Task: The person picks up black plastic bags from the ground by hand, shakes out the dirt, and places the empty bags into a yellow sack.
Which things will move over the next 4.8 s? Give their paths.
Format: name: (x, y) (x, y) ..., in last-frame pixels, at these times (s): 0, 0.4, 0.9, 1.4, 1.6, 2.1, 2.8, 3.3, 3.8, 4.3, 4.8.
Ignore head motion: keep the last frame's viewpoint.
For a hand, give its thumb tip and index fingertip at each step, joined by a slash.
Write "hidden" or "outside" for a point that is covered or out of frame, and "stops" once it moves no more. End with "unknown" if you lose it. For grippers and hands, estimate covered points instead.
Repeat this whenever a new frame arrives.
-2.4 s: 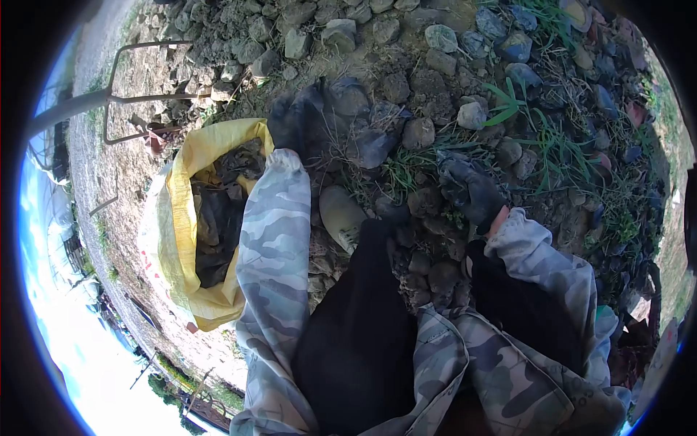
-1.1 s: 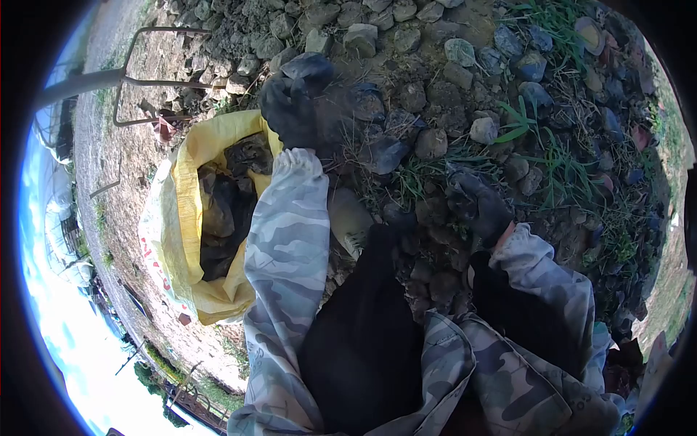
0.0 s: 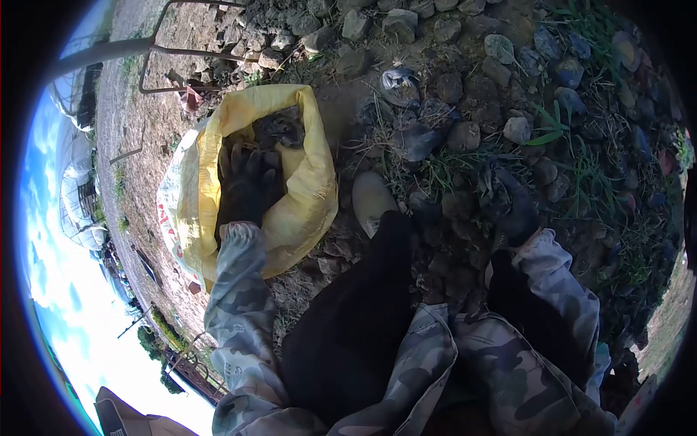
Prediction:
bunch of crumpled black plastic bags: (492, 191) (491, 194) (493, 204) (489, 199) (489, 199) (494, 205) (495, 205) (496, 203) (493, 203) (492, 203) (504, 193)
black plastic bag: (438, 113) (438, 113) (438, 113) (438, 113) (438, 113) (438, 113) (449, 125) (447, 126) (440, 128) (440, 131) (486, 121)
left hand: (267, 170)/(259, 152) (258, 158)/(257, 142) (350, 152)/(343, 140) (361, 108)/(349, 108) (371, 112)/(352, 110) (388, 103)/(382, 98) (468, 137)/(456, 119) (465, 134)/(453, 108) (451, 129)/(448, 114) (440, 124)/(433, 116) (481, 116)/(474, 112)
right hand: (501, 172)/(491, 165) (498, 175)/(486, 170) (501, 192)/(488, 185) (500, 183)/(487, 179) (499, 181)/(487, 179) (498, 187)/(487, 179) (497, 188)/(486, 182) (498, 187)/(489, 185) (493, 187)/(484, 184) (491, 191)/(482, 181) (506, 178)/(496, 175)

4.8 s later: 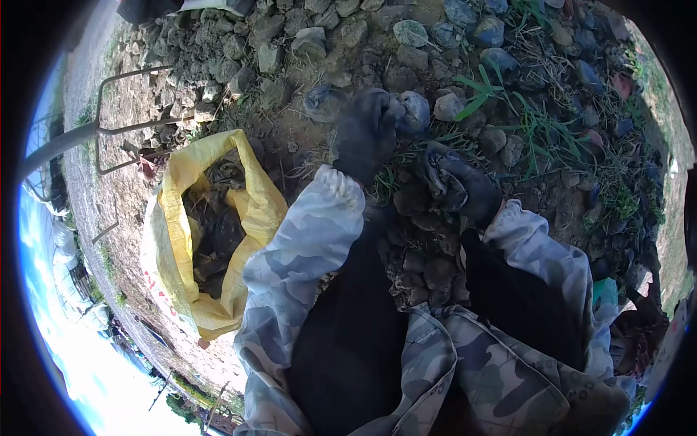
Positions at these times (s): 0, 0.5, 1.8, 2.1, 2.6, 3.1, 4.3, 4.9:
bunch of crumpled black plastic bags: (444, 177) (436, 172) (431, 170) (432, 169) (431, 170) (430, 170) (422, 190) (424, 189)
black plastic bag: (409, 111) (429, 152) (424, 151) (425, 151) (423, 152) (424, 151) hidden hidden
black plastic bag: (323, 104) (320, 105) (301, 111) (322, 123) (325, 122) (325, 124) hidden hidden
black plastic bag: (351, 155) (351, 155) (351, 155) (351, 155) (351, 155) (351, 155) (360, 153) (292, 122)
left hand: (395, 109)/(388, 108) (325, 96)/(308, 88) (308, 116)/(297, 114) (338, 132)/(329, 124) (340, 123)/(330, 115) (331, 115)/(318, 117) (389, 184)/(389, 159) (280, 125)/(276, 123)
right hand: (442, 161)/(431, 162) (438, 195)/(428, 176) (440, 167)/(426, 162) (440, 172)/(426, 167) (438, 171)/(426, 165) (438, 174)/(426, 164) (426, 197)/(416, 175) (428, 201)/(417, 193)

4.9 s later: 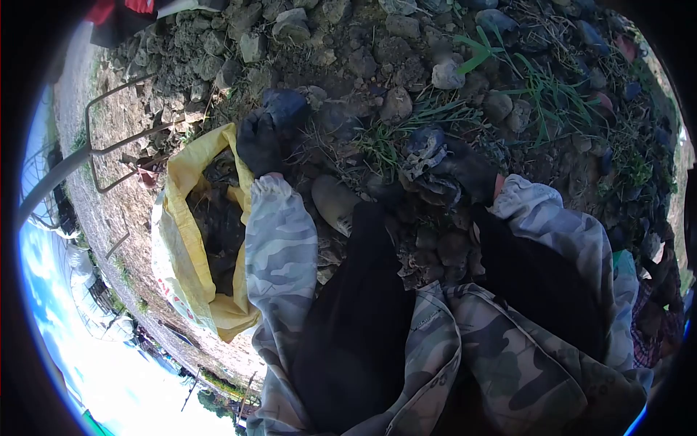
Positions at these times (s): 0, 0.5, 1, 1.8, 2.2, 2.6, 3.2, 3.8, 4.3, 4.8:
bunch of crumpled black plastic bags: (429, 163) (431, 162) (430, 166) (426, 167) (422, 168) (426, 168) (448, 171) (438, 169) (440, 171) (446, 166)
black plastic bag: (283, 108) (409, 125) hidden hidden hidden hidden hidden hidden hidden hidden
black plastic bag: hidden hidden hidden (286, 118) (282, 117) (266, 112) (281, 107) (291, 123) (262, 113) (434, 140)
left hand: (269, 114)/(266, 112) (393, 129)/(392, 124) (295, 141)/(291, 134) (304, 122)/(270, 118) (299, 116)/(272, 107) (285, 111)/(272, 103) (286, 110)/(280, 95) (303, 128)/(284, 114) (260, 123)/(243, 107) (430, 163)/(423, 142)
right hand: (435, 176)/(422, 168) (432, 168)/(415, 147) (436, 172)/(419, 147) (431, 167)/(414, 140) (430, 174)/(412, 157) (436, 174)/(417, 161) (439, 185)/(423, 172) (435, 194)/(417, 178) (442, 199)/(427, 190) (453, 136)/(427, 144)

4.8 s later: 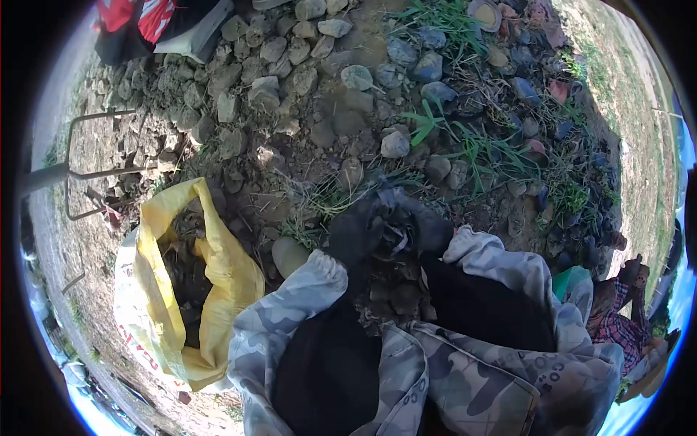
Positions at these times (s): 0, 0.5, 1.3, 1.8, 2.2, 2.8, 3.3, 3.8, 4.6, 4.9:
bunch of crumpled black plastic bags: (394, 223) (382, 217) (381, 217) (380, 220) (381, 218) (383, 220) (396, 215) (386, 217) (386, 218) (378, 222)
black plastic bag: hidden hidden (281, 188) (285, 192) (283, 192) (274, 183) (386, 201) hidden hidden hidden
left hand: (380, 222)/(374, 205) (277, 184)/(274, 178) (296, 194)/(272, 179) (299, 204)/(279, 179) (293, 201)/(273, 186) (247, 190)/(246, 190) (389, 234)/(389, 222) (318, 183)/(312, 174) (320, 173)/(312, 158) (327, 191)/(325, 164)
right hand: (400, 198)/(378, 206) (390, 203)/(368, 206) (389, 206)/(374, 207) (389, 206)/(375, 208) (389, 208)/(375, 209) (389, 207)/(378, 206) (390, 213)/(380, 205) (392, 208)/(378, 205) stops

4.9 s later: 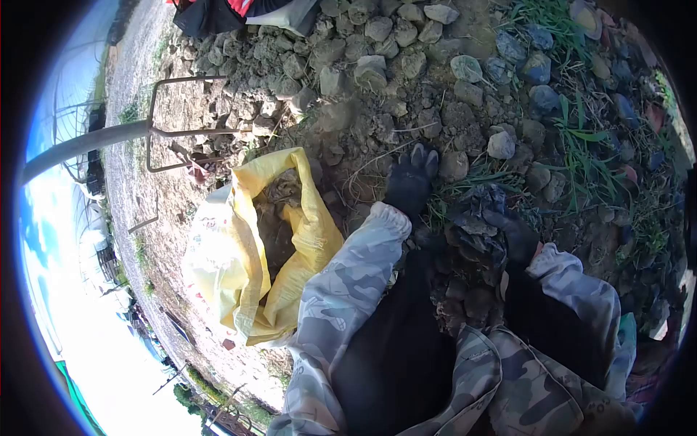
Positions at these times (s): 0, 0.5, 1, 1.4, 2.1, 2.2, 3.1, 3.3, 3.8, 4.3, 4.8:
bunch of crumpled black plastic bags: (476, 223) (480, 228) (484, 220) (492, 217) (484, 216) stops
black plastic bag: (419, 159) (418, 161) (416, 154) (492, 197) hidden hidden hidden hidden hidden hidden hidden
black plastic bag: hidden hidden hidden hidden hidden hidden (424, 150) (426, 154) (426, 161) (426, 165) (427, 169)
left hand: (428, 180)/(430, 153) (429, 177)/(417, 151) (397, 160)/(387, 154) (489, 239)/(492, 227) (388, 188)/(384, 190) (381, 182)/(380, 186) (438, 160)/(421, 154) (440, 168)/(430, 158) (432, 187)/(432, 147) (440, 189)/(429, 149) (423, 177)/(420, 167)
right hand: (489, 210)/(471, 203) (490, 220)/(476, 209) (491, 211)/(476, 206) (493, 220)/(477, 209) (490, 231)/(481, 210) (491, 233)/(481, 211) (489, 230)/(477, 207) (490, 223)/(480, 207) (491, 227)/(481, 212) (492, 216)/(480, 206) (489, 227)/(477, 211)

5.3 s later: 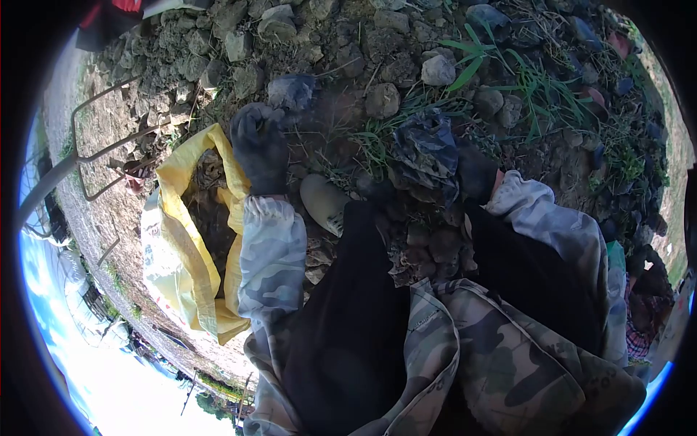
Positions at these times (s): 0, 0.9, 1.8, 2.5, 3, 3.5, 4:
bunch of crumpled black plastic bags: (426, 154) (443, 146) (444, 146) (445, 146) (449, 141) (445, 142) (440, 144)
soil-filled plastic seedling bag: (381, 100) (381, 100) (381, 100) (375, 110) (386, 105) (328, 86) (305, 88)
left hand: (278, 116)/(271, 117) (368, 141)/(352, 118) (355, 136)/(352, 132) (379, 141)/(373, 124) (380, 149)/(380, 133) (345, 133)/(349, 110) (324, 94)/(305, 89)
right hand: (443, 167)/(424, 146) (447, 147)/(433, 138) (452, 145)/(433, 135) (454, 145)/(436, 130) (451, 152)/(438, 134) (451, 147)/(434, 130) (449, 133)/(431, 130)

